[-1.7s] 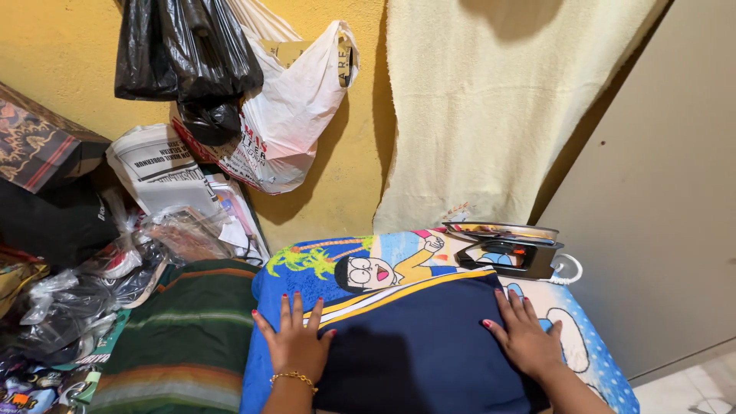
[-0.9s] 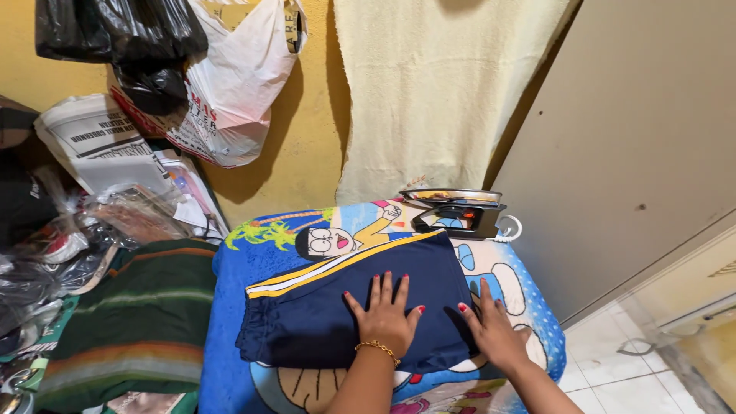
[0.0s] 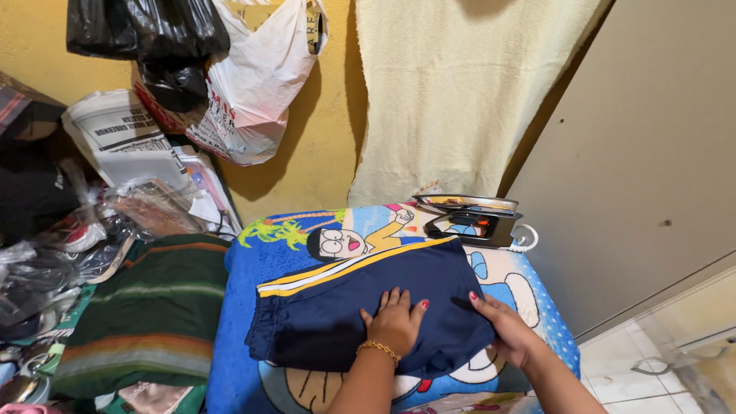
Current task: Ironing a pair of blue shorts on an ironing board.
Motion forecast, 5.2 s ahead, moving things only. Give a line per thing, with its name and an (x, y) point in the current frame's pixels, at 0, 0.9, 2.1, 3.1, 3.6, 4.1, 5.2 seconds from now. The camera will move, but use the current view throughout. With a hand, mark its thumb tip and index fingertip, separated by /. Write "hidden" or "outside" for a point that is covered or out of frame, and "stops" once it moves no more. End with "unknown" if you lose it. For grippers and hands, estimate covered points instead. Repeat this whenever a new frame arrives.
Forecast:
navy blue shorts with yellow and white stripes: (374, 310) (327, 295) (296, 321) (306, 314) (362, 313) (368, 287) (371, 290)
left hand: (424, 307)/(405, 293) (318, 272)/(320, 253) (332, 294)/(317, 278) (351, 262)/(349, 252) (362, 251)/(345, 240) (336, 225)/(324, 220) (330, 306)/(318, 302)
right hand: (471, 296)/(460, 301) (282, 297)/(275, 280) (338, 326)/(355, 283) (377, 350)/(386, 317) (417, 301)/(432, 295) (421, 256)/(431, 254) (426, 297)/(429, 284)

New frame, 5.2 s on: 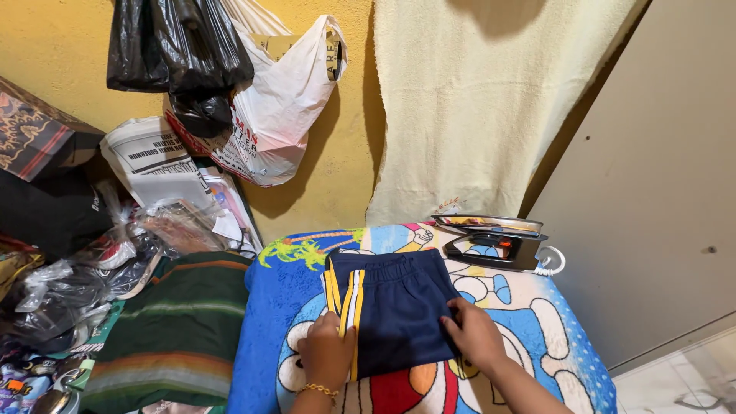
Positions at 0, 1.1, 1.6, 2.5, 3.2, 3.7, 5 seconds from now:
navy blue shorts with yellow and white stripes: (391, 313) (386, 293) (385, 296) (393, 301) (386, 300) (405, 307) hidden
left hand: (350, 328)/(338, 323) (383, 293)/(374, 261) (368, 300)/(339, 282) (373, 302)/(347, 282) (332, 312)/(322, 304) (434, 300)/(419, 261) outside
right hand: (448, 321)/(451, 307) (387, 294)/(387, 259) (402, 296)/(410, 263) (391, 348)/(402, 304) (386, 346)/(400, 302) (452, 324)/(470, 283) outside

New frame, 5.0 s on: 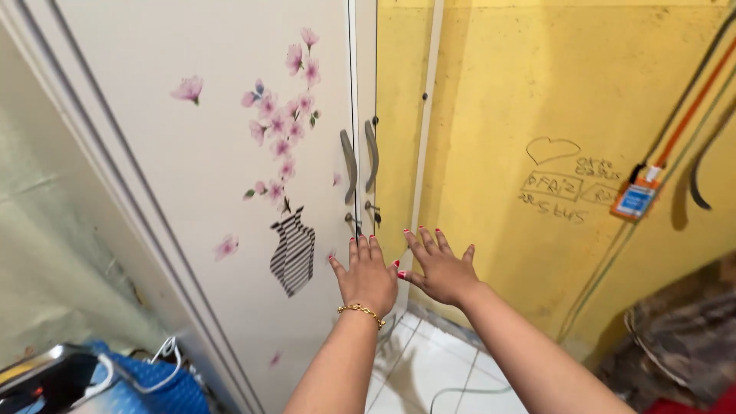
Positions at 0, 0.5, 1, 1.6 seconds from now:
mirrored wardrobe door with grey handle: (394, 173) (394, 173) (424, 152) (448, 159)
left hand: (393, 266)/(371, 238) (405, 222)/(389, 196) (393, 207)/(380, 180) (410, 199)/(402, 175)
right hand: (402, 275)/(408, 232) (409, 227)/(408, 187) (397, 198)/(390, 159) (422, 189)/(429, 153)

